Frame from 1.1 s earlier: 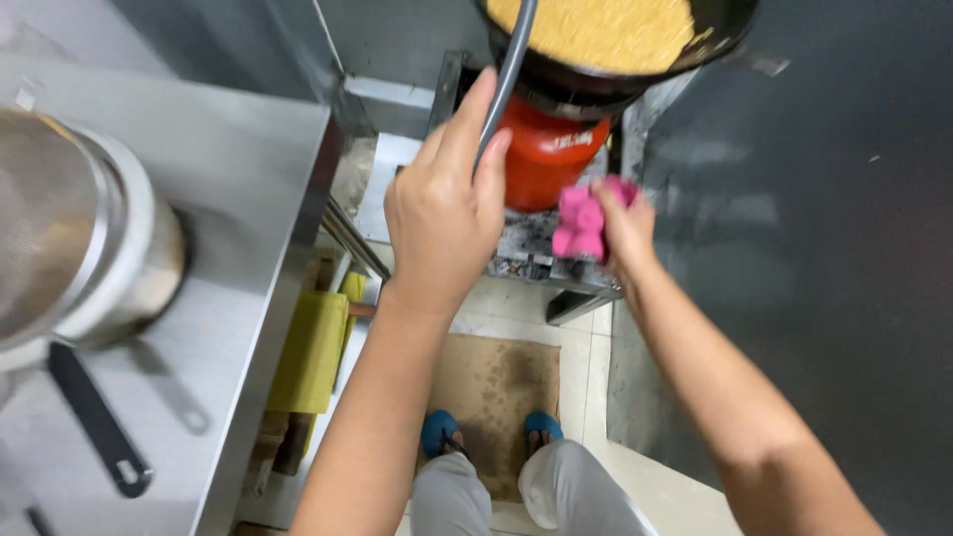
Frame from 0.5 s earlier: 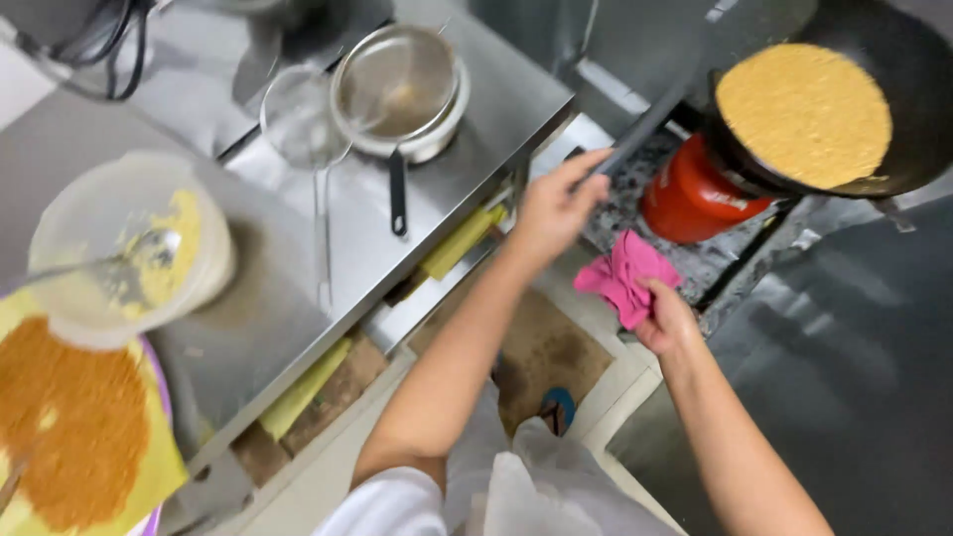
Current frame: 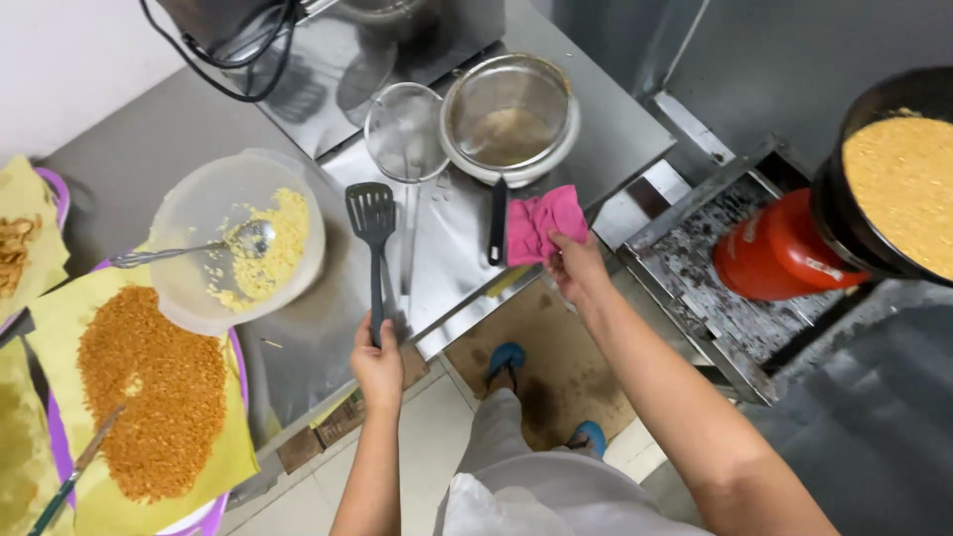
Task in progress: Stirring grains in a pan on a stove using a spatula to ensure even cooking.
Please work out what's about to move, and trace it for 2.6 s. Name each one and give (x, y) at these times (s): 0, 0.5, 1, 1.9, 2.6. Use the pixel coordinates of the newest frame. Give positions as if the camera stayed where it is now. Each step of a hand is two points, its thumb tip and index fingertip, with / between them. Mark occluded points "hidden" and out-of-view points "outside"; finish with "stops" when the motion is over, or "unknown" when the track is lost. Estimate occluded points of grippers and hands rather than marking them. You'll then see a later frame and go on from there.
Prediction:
dark slotted spatula: (374, 246) (371, 198) stops
pink cloth: (543, 225) (502, 232) stops
large mesh strainer with black handle: (506, 122) (508, 124) (524, 83) outside outside
small mesh skimmer with wire handle: (408, 143) (408, 143) (415, 134) (687, 80) outside
left hand: (387, 324)/(373, 315) (420, 291)/(399, 267) (388, 261)/(378, 256) (548, 218)/(544, 193) (831, 96)/(882, 60)
right hand: (548, 229)/(559, 229) (497, 222)/(498, 225) (532, 200)/(510, 207) (885, 383)/(836, 360) outside

